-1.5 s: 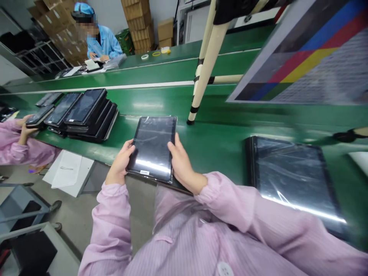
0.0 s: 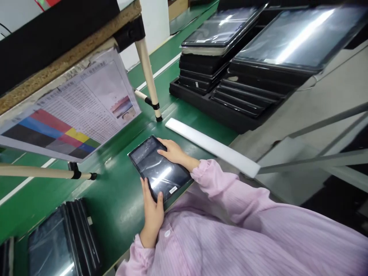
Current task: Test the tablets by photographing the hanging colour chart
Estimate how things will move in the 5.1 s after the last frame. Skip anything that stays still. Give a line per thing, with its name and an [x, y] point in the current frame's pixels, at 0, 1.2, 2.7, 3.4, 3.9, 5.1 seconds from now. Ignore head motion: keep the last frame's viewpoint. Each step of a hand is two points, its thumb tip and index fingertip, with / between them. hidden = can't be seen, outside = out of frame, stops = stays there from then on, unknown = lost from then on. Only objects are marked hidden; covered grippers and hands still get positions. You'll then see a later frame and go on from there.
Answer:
long white foam strip: [212, 147] [212, 147] [224, 154] [226, 153] [206, 144] [206, 144]
left hand: [158, 191]/[144, 178] [169, 197]/[145, 177] [172, 201]/[170, 187] [166, 207]/[165, 195] [166, 203]/[145, 185] [142, 186]/[142, 176]
right hand: [157, 150]/[156, 138] [165, 170]/[163, 168] [207, 156]/[195, 149] [209, 154]/[197, 150] [178, 160]/[175, 141] unknown

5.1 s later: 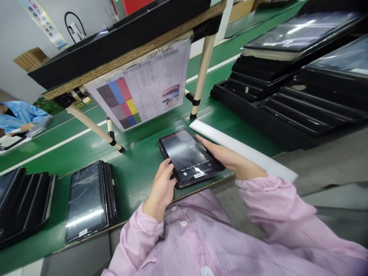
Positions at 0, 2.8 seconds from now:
black tablet with screen film: [190, 156] [176, 148]
left hand: [173, 163]/[171, 158] [152, 164]/[146, 153]

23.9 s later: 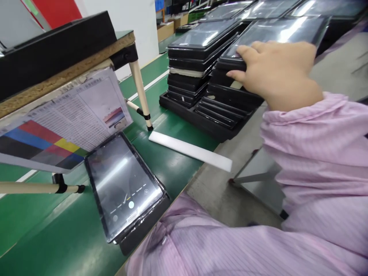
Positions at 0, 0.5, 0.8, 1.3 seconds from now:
black tablet with screen film: [277, 35] [267, 43] [267, 43] hidden
stack of black tablets: [125, 188] [125, 188] [125, 188] [128, 178]
right hand: [224, 65]/[241, 49] [211, 100]/[222, 79] [177, 156]/[174, 143] [160, 153]/[157, 140]

